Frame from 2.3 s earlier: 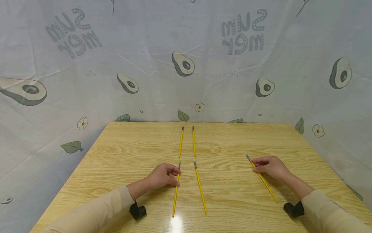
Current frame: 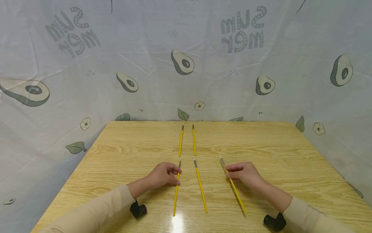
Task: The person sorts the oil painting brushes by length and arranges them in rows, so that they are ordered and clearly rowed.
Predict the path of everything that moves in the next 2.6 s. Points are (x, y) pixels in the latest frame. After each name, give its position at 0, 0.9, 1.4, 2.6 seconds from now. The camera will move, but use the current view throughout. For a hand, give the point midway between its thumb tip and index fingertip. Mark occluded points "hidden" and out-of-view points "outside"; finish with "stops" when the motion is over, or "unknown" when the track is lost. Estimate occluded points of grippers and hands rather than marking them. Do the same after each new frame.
yellow oil painting brush: (234, 186) (221, 188) stops
right hand: (229, 172) (220, 176) stops

